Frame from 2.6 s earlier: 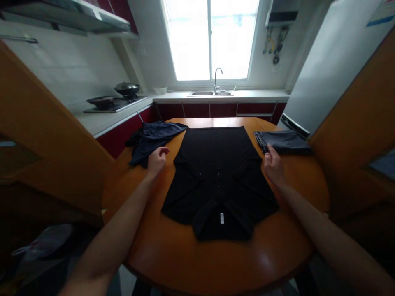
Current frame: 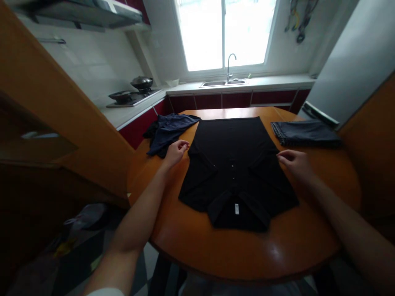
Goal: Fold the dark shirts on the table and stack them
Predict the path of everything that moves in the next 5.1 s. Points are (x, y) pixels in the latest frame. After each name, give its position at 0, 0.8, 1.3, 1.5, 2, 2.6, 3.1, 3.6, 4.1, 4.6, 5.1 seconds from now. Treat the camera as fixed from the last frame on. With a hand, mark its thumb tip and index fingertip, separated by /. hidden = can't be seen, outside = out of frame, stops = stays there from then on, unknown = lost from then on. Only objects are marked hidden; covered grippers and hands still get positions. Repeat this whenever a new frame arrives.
left hand: (187, 145)/(188, 145) (194, 148)/(195, 147) (196, 149)/(196, 148) (196, 149)/(196, 148) (197, 148)/(197, 148) (200, 151)/(202, 151) (232, 178)/(244, 171) (222, 234)/(230, 198) (211, 224)/(223, 210) (211, 196)/(212, 201) (213, 186)/(214, 185)
right hand: (277, 157)/(276, 157) (293, 195)/(294, 197) (303, 201)/(301, 205) (312, 195)/(304, 191) (290, 205)/(290, 186) (246, 181)/(242, 166) (250, 175)/(243, 162) (257, 233)/(244, 200) (266, 223)/(250, 209) (261, 195)/(255, 194) (257, 187)/(256, 185)

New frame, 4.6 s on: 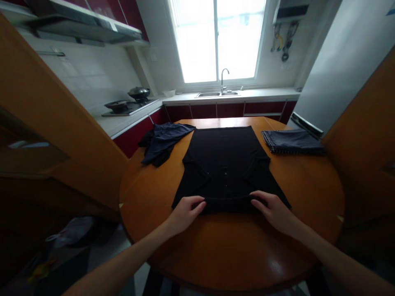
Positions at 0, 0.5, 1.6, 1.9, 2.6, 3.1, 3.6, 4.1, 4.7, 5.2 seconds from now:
left hand: (206, 204)/(207, 210) (207, 194)/(209, 193) (218, 197)/(220, 186) (212, 191)/(211, 186) (211, 183)/(212, 178) (210, 181)/(212, 175) (237, 209)/(236, 186) (234, 210)/(239, 190) unknown
right hand: (253, 202)/(248, 201) (250, 194)/(249, 192) (257, 200)/(254, 192) (248, 192)/(247, 188) (246, 183)/(245, 180) (246, 182)/(245, 179) (241, 192)/(235, 181) (245, 211)/(241, 188) (288, 201)/(285, 182) (275, 209)/(272, 189)

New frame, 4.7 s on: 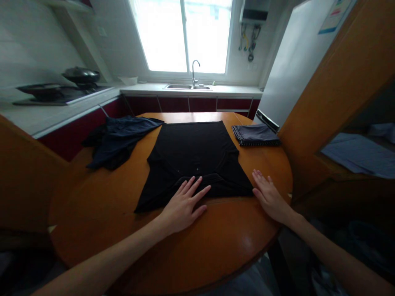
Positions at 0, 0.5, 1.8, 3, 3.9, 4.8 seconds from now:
right hand: (253, 189)/(251, 173) (243, 198)/(240, 180) (213, 209)/(208, 184) (211, 213)/(201, 195) (212, 212)/(202, 195) (214, 181)/(216, 178)

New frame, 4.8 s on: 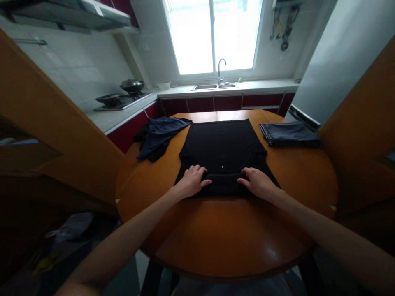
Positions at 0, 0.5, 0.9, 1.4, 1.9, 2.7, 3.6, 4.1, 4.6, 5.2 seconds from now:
left hand: (210, 180)/(207, 174) (207, 196)/(212, 186) (201, 220)/(218, 204) (201, 217)/(218, 195) (200, 206)/(218, 198) (202, 218)/(217, 199) (207, 199)/(215, 201) (210, 185)/(208, 184) (227, 203)/(230, 184) (223, 206)/(224, 183)
right hand: (239, 180)/(241, 176) (249, 196)/(245, 191) (259, 221)/(239, 205) (251, 220)/(235, 199) (256, 213)/(235, 201) (253, 221)/(236, 201) (248, 197)/(242, 198) (243, 185)/(249, 193) (238, 190)/(232, 178) (238, 204)/(234, 183)

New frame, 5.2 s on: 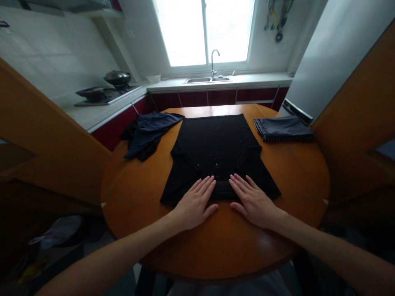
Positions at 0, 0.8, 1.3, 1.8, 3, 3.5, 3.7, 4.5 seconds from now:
left hand: (218, 206)/(218, 182) (192, 216)/(193, 191) (204, 201)/(211, 181) (220, 205)/(222, 181) (192, 183)/(193, 180) (200, 186)/(205, 177) (217, 200)/(221, 180) (216, 218)/(224, 193)
right hand: (232, 202)/(228, 181) (246, 204)/(243, 180) (258, 187)/(254, 166) (231, 205)/(228, 181) (247, 179)/(245, 180) (241, 183)/(241, 181) (231, 192)/(226, 178) (224, 204)/(219, 182)

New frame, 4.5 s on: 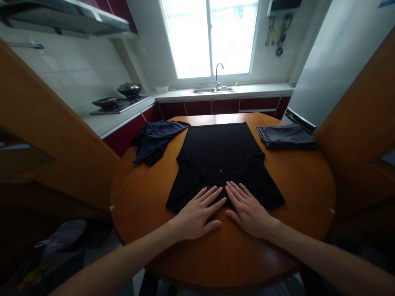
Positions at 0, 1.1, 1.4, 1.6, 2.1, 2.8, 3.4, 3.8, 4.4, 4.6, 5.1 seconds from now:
left hand: (220, 224)/(228, 198) (215, 220)/(224, 198) (206, 211)/(214, 195) (197, 191)/(200, 186) (202, 186)/(203, 179) (203, 182)/(205, 178) (206, 179)/(210, 177) (234, 201)/(238, 183) (235, 201)/(237, 182) (237, 203)/(240, 183) (235, 209)/(238, 185)
right hand: (228, 210)/(224, 188) (234, 215)/(225, 195) (242, 201)/(234, 188) (247, 188)/(244, 186) (246, 183)/(245, 178) (242, 178)/(241, 177) (242, 180)/(242, 180) (267, 169)/(265, 171) (273, 189)/(269, 189) (246, 196)/(240, 178) (235, 210)/(235, 184)

